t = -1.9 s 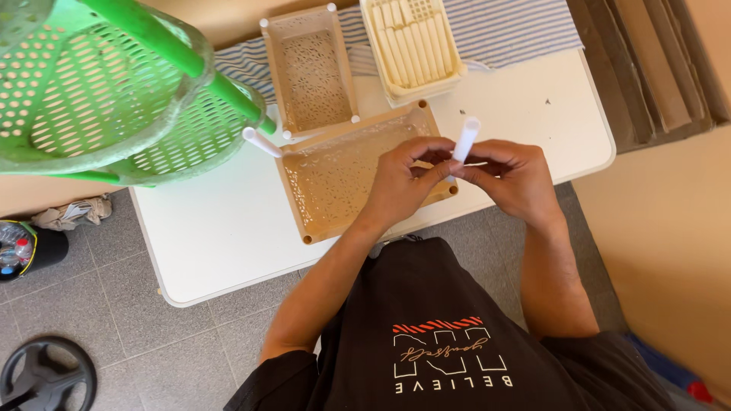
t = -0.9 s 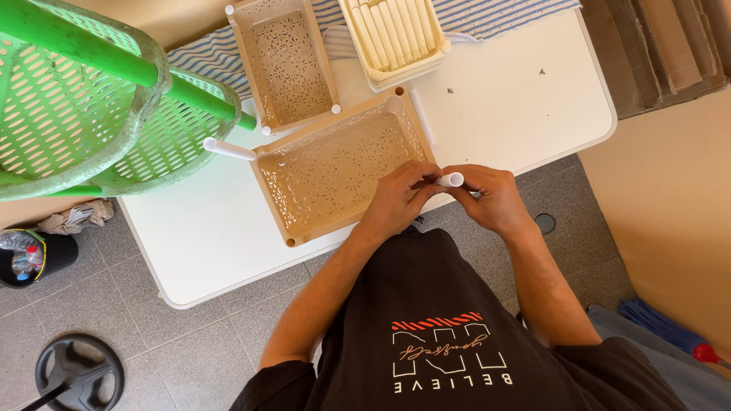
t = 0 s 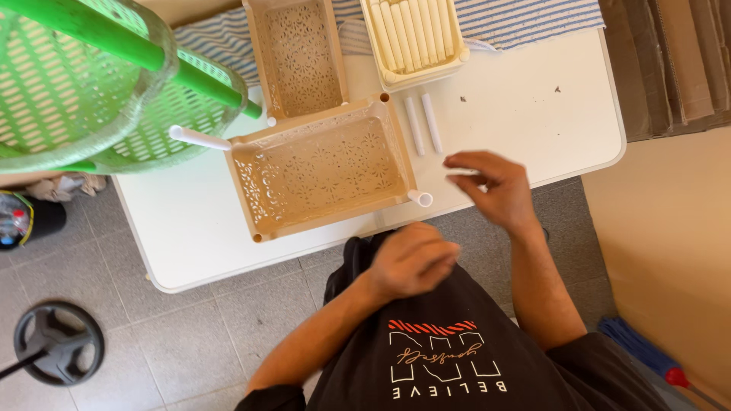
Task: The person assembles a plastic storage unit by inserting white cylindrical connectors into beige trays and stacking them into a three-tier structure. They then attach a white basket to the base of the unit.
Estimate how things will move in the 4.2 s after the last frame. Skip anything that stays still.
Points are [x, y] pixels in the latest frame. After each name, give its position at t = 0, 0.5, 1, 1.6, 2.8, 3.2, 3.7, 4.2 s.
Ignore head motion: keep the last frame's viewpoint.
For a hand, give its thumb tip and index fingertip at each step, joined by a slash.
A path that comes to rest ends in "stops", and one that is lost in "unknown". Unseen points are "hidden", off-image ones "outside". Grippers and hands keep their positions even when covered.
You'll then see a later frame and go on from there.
white plastic tube: [432, 123] [424, 111] [465, 110] [443, 139] [385, 81] [384, 87] [383, 86] [397, 108]
left hand: [453, 247]/[447, 241] [440, 141]/[426, 124] [467, 141]/[459, 121] [446, 163]/[437, 127] [382, 97]/[382, 77] [381, 102]/[381, 81] [381, 97]/[377, 75] [509, 200]/[511, 183]
right hand: [451, 177]/[449, 161] [429, 123]/[438, 117] [466, 123]/[465, 121] [467, 160]/[460, 125] [384, 98]/[384, 85] [385, 104]/[383, 91] [388, 105]/[385, 87] [442, 128]/[445, 122]

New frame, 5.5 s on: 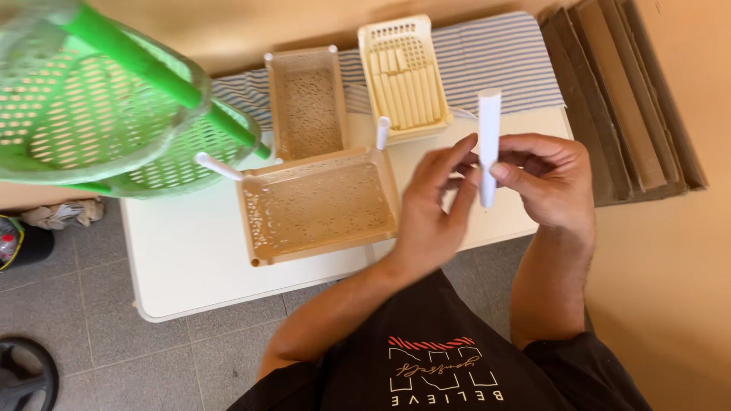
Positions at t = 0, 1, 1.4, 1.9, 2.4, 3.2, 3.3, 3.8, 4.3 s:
white plastic tube: [488, 148] [327, 165] [231, 224] [245, 253] [254, 257] [243, 256] stops
beige tray with white corner caps: [308, 105] [308, 105] [308, 105] [308, 105] [308, 105] [308, 105] [308, 105] [308, 105] [318, 92]
left hand: [477, 178]/[473, 139] [323, 187]/[322, 164] [243, 241]/[230, 223] [250, 263]/[239, 254] [255, 261]/[244, 254] [244, 277]/[206, 267] [227, 274]/[196, 270] [291, 77]/[284, 72] [308, 117]/[293, 121]
right hand: [497, 165]/[495, 141] [341, 194]/[331, 162] [247, 247]/[224, 228] [253, 266]/[240, 257] [257, 266]/[243, 257] [252, 262]/[240, 244] [261, 222]/[250, 206] [321, 67]/[318, 58] [346, 102]/[356, 101]

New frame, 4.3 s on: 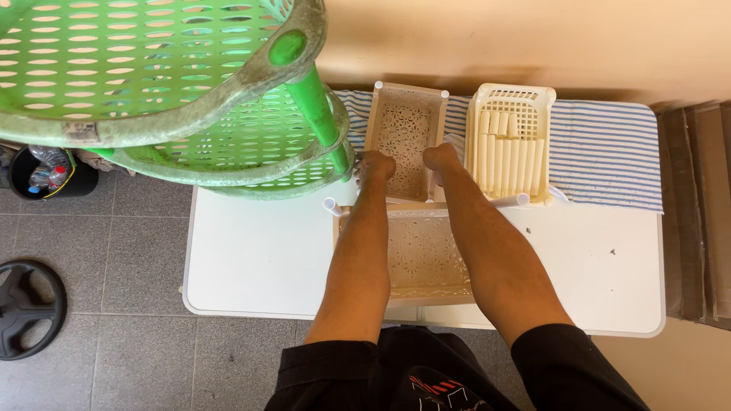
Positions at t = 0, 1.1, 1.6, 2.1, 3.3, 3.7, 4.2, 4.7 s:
beige tray with white corner caps: [405, 139] [467, 126] [466, 212] [472, 213] [473, 258] [471, 257] [439, 248] [414, 257]
left hand: [388, 159]/[370, 157] [383, 154]/[383, 128] [370, 236]/[377, 194] [345, 258]/[344, 202] [319, 246]/[338, 209] [316, 245]/[337, 207] [299, 260]/[322, 254] [304, 279]/[306, 250]
right hand: [428, 155]/[436, 155] [547, 152]/[544, 118] [555, 235]/[549, 193] [533, 256]/[537, 215] [660, 262]/[597, 214] [655, 259]/[593, 212] [587, 212]/[564, 226] [534, 237]/[523, 224]

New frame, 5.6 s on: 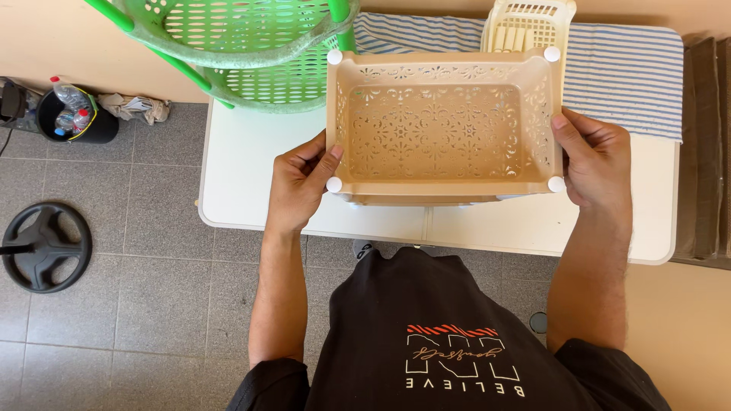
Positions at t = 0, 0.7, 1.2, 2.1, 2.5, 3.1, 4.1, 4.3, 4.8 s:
left hand: [337, 149]/[339, 128] [339, 154]/[340, 135] [356, 108]/[335, 62] [342, 85]/[346, 68] [347, 97]/[338, 58] [297, 177]/[332, 159] [334, 191]/[355, 185] [333, 193]/[355, 188] [370, 216]/[347, 187]
right hand: [559, 119]/[552, 108] [560, 123]/[554, 109] [559, 65]/[541, 51] [544, 81]/[545, 58] [543, 79]/[548, 48] [606, 188]/[552, 162] [567, 197]/[547, 189] [568, 199]/[548, 189] [480, 219]/[487, 197]

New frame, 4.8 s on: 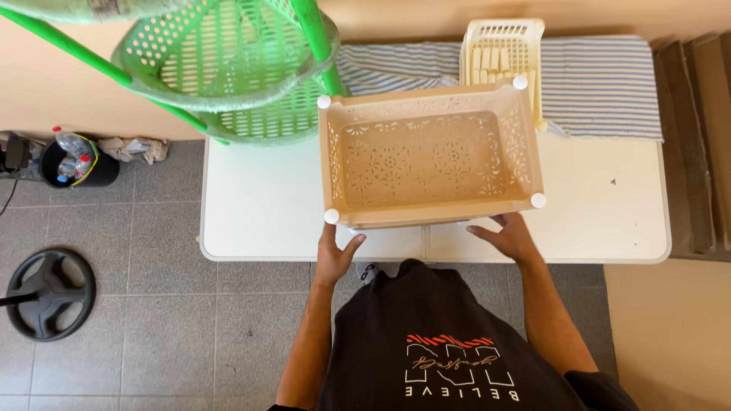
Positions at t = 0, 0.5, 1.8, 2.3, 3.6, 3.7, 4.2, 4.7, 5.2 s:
white plastic tube: hidden [574, 156] [577, 68] [421, 58] [336, 29] [338, 34] [411, 2] outside hidden
white plastic tube: hidden hidden [711, 23] [656, 65] [434, 79] [423, 96] [392, 11] [390, 1] outside
white plastic tube: hidden [358, 159] outside hidden [541, 21] [544, 31] [617, 25] [624, 23] [722, 27]
beige tray with white corner caps: [428, 154] [474, 80] outside outside outside outside outside outside outside
beige tiered rack with white legs: hidden [451, 171] [510, 83] [493, 97] [490, 126] [488, 130] [505, 96] [506, 93] [522, 79]
left hand: [364, 235]/[339, 209] [365, 215]/[367, 196] [526, 212]/[463, 117] [442, 140]/[434, 118] [346, 115]/[367, 86] [347, 113]/[368, 81] [385, 109]/[378, 70] [397, 104]/[370, 61] [519, 165]/[504, 129]
right hand: [471, 229]/[476, 208] [521, 216]/[515, 206] [495, 193]/[514, 166] [619, 213]/[605, 208] [634, 114]/[622, 86] [646, 127]/[616, 89] [607, 135]/[642, 95] [605, 135]/[647, 98] [469, 175]/[526, 136]

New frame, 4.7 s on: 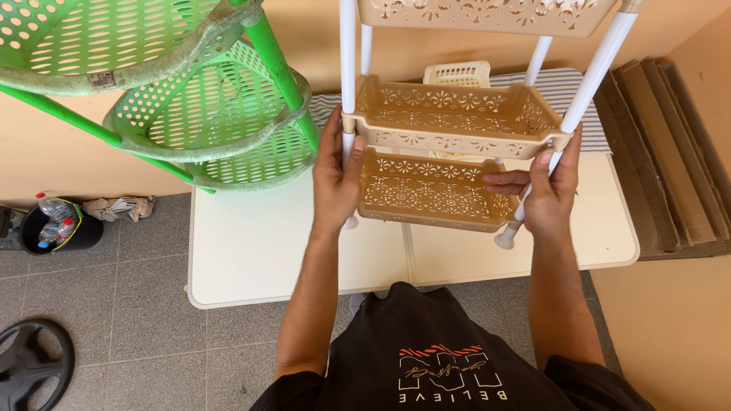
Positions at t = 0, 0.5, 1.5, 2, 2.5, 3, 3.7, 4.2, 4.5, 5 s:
white plastic tube: [367, 50] hidden hidden [633, 25] [631, 73] [570, 93] [512, 101] [493, 112] [479, 118] [475, 128]
white plastic tube: [347, 57] [350, 28] hidden hidden hidden hidden hidden hidden hidden hidden
white plastic tube: [538, 60] [601, 61] [556, 83] [430, 121] [342, 93] [359, 93] [363, 94] [344, 121] [329, 130] [332, 138]
beige tray with white corner caps: [485, 15] [498, 19] [472, 25] [455, 22] [498, 30] [493, 33] [449, 31] [420, 54] [403, 64] [403, 74]
beige tiered rack with white legs: [453, 123] [459, 112] [443, 119] [478, 100] [457, 111] [431, 106] [417, 101] [408, 123] [397, 132] [399, 140]
left hand: [363, 140]/[336, 106] [469, 182]/[453, 153] [373, 138]/[391, 143] [454, 175]/[430, 133] [364, 143]/[364, 129] [368, 124]/[367, 120] [370, 110]/[366, 114] [359, 124]/[359, 132] [348, 129]/[349, 138] [354, 146]/[329, 128]
right hand: [546, 150]/[575, 117] [433, 195]/[473, 157] [487, 169]/[520, 124] [448, 181]/[473, 139] [565, 122]/[588, 77] [504, 114]/[518, 93] [470, 118]/[476, 109] [460, 122]/[464, 115] [447, 128]/[452, 120] [474, 150]/[492, 120]

